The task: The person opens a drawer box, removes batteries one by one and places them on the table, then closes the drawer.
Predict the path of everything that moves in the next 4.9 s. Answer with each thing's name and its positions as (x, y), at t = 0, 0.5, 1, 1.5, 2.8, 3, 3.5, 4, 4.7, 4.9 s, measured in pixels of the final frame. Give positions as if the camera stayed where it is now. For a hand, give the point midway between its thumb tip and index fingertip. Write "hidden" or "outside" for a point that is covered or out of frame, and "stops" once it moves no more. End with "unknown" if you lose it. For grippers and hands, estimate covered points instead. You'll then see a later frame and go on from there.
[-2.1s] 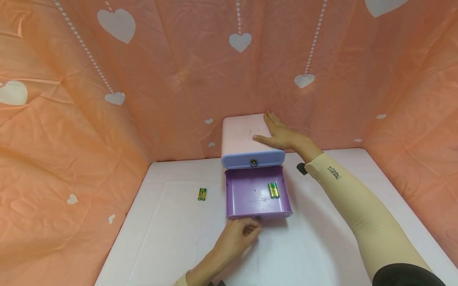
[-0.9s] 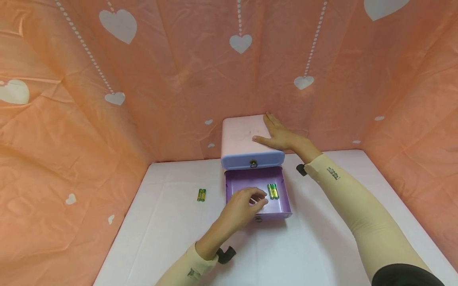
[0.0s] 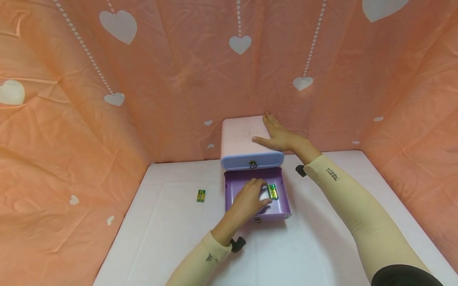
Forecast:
green and gold battery: (270, 192) (270, 192) (271, 192) (271, 192) (255, 190) (249, 191) (239, 192) (227, 192) (210, 200) (207, 202)
left hand: (267, 194) (267, 191) (268, 193) (268, 193) (252, 192) (246, 192) (236, 193) (224, 194) (207, 202) (204, 204)

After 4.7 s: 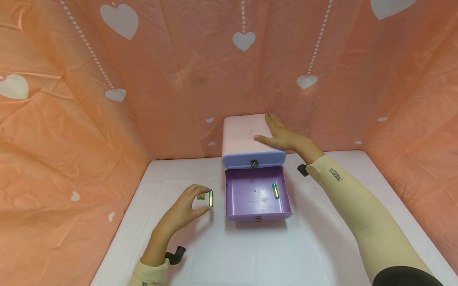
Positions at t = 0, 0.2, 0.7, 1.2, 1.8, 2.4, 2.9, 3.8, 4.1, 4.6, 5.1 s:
green and gold battery: (211, 199) (208, 200) (202, 204) (200, 209) stops
left hand: (208, 200) (205, 202) (198, 207) (197, 210) (197, 212) (197, 213) (197, 210) (219, 198) (229, 196) (245, 195) (256, 194)

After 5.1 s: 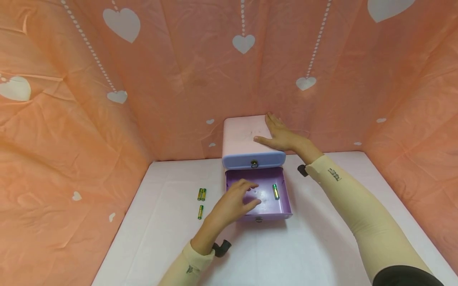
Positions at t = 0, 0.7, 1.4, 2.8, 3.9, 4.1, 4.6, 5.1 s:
green and gold battery: (276, 191) (276, 191) (276, 191) (276, 191) (275, 191) (274, 192) (272, 192) (263, 191)
left hand: (256, 194) (266, 192) (270, 191) (273, 192) (272, 193) (272, 193) (269, 194) (260, 193)

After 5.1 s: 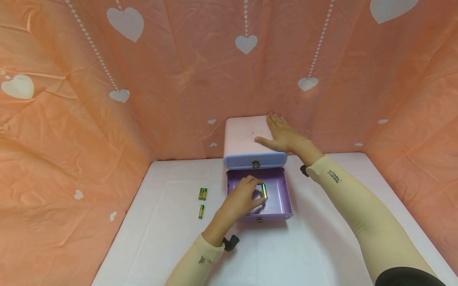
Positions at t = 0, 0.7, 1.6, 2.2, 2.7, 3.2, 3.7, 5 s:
green and gold battery: (265, 191) (245, 188) (223, 192) (208, 198) (200, 204) (198, 207) (198, 210) (198, 211)
left hand: (262, 193) (243, 190) (219, 193) (204, 199) (197, 204) (194, 209) stops

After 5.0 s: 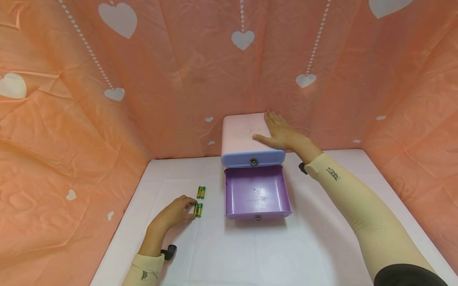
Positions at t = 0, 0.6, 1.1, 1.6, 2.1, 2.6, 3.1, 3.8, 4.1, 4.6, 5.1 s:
left hand: (193, 211) (193, 211) (194, 206) (203, 201) (221, 202) (241, 215) (253, 228) (251, 232) (251, 231) stops

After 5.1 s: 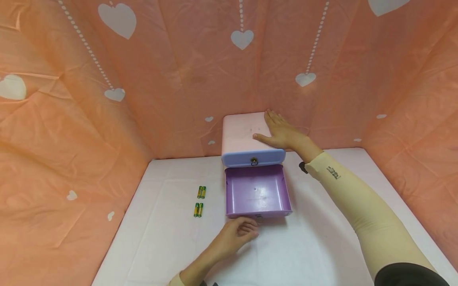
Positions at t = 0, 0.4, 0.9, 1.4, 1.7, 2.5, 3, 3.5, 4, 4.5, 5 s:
purple plastic drawer: (258, 192) (258, 192) (258, 192) (257, 192) (258, 192) (257, 190) (256, 188) (256, 186) (255, 182) (255, 180) (255, 177)
left hand: (255, 230) (258, 230) (257, 227) (257, 225) (257, 225) (256, 223) (255, 216) (256, 210) (254, 203) (255, 197) (254, 192)

